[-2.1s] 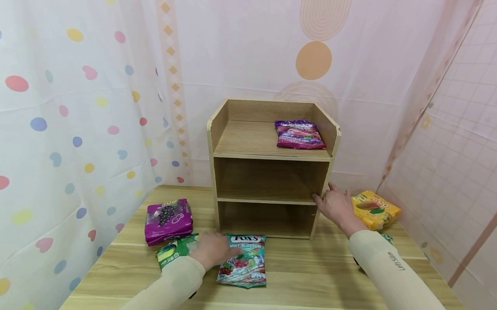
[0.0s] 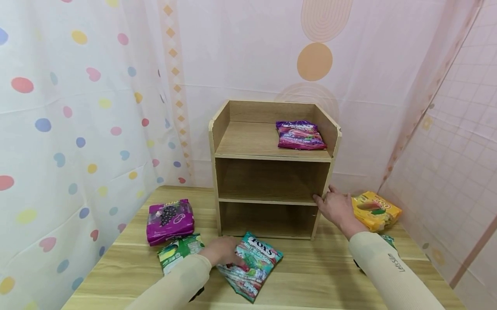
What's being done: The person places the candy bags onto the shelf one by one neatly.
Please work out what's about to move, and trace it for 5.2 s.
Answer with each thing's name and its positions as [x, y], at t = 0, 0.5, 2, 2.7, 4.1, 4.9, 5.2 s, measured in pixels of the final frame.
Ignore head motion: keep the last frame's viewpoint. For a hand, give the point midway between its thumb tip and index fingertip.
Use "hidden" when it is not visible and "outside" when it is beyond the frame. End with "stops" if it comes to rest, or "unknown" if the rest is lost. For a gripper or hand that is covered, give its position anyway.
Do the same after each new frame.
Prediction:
teal Fox's candy bag: [252, 265] [252, 265] [254, 254] [258, 236] [260, 200] [257, 182] [256, 176]
left hand: [229, 253] [230, 253] [238, 238] [239, 224] [233, 194] [227, 178] [226, 173]

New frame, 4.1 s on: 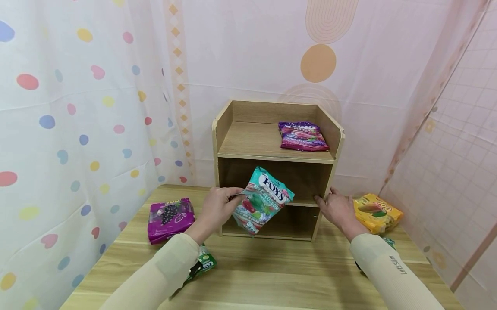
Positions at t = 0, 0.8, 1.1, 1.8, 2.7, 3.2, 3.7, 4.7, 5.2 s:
teal Fox's candy bag: [262, 201] [260, 182] [259, 176] [256, 158] [254, 141] [254, 145] [248, 144] [248, 137] [250, 135]
left hand: [235, 194] [230, 178] [228, 172] [226, 157] [227, 130] [245, 147] [243, 157] [250, 161] [253, 161]

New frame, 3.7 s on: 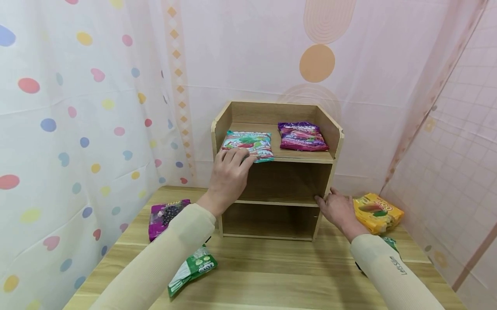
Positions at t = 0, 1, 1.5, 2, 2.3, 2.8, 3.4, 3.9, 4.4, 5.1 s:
teal Fox's candy bag: [248, 145] [247, 137] stops
left hand: [242, 158] [249, 162] [253, 161] [254, 160] [253, 160] [235, 167] [202, 188] [193, 210] [191, 235] [194, 251]

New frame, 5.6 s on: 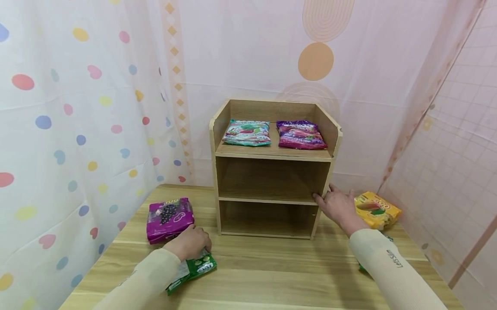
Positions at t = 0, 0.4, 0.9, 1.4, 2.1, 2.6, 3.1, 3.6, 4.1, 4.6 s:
green and yellow Fox's candy bag: [191, 265] [205, 267] [206, 268] [217, 267] [228, 251] [240, 246] [241, 255] [237, 260] stops
left hand: [194, 251] [203, 249] [198, 251] [204, 249] [216, 232] [227, 233] [224, 246] [214, 252] [223, 250] [219, 254]

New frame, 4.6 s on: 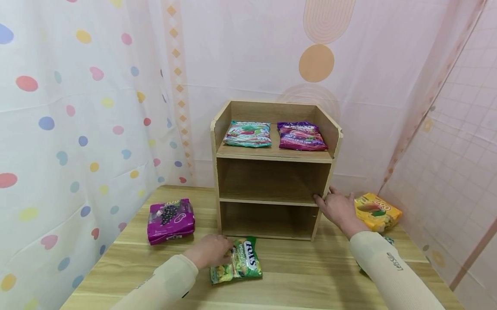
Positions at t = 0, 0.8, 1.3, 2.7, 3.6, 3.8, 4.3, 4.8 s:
green and yellow Fox's candy bag: [236, 261] [235, 266] [235, 266] [240, 266] [249, 260] [251, 256] [254, 245] [256, 235]
left hand: [220, 255] [214, 254] [214, 257] [220, 250] [230, 246] [232, 243] [233, 234] [234, 227]

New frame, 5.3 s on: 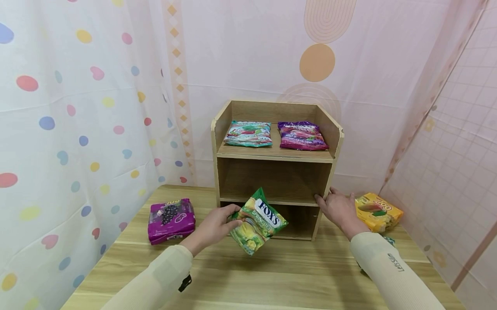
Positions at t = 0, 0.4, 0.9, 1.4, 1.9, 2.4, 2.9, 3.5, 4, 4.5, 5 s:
green and yellow Fox's candy bag: [258, 220] [255, 208] [252, 193] [250, 187] [251, 187] [247, 192] [247, 191] [245, 189] [244, 186] stops
left hand: [233, 217] [230, 207] [226, 195] [225, 188] [226, 183] [230, 187] [242, 201] [240, 200] [242, 203] stops

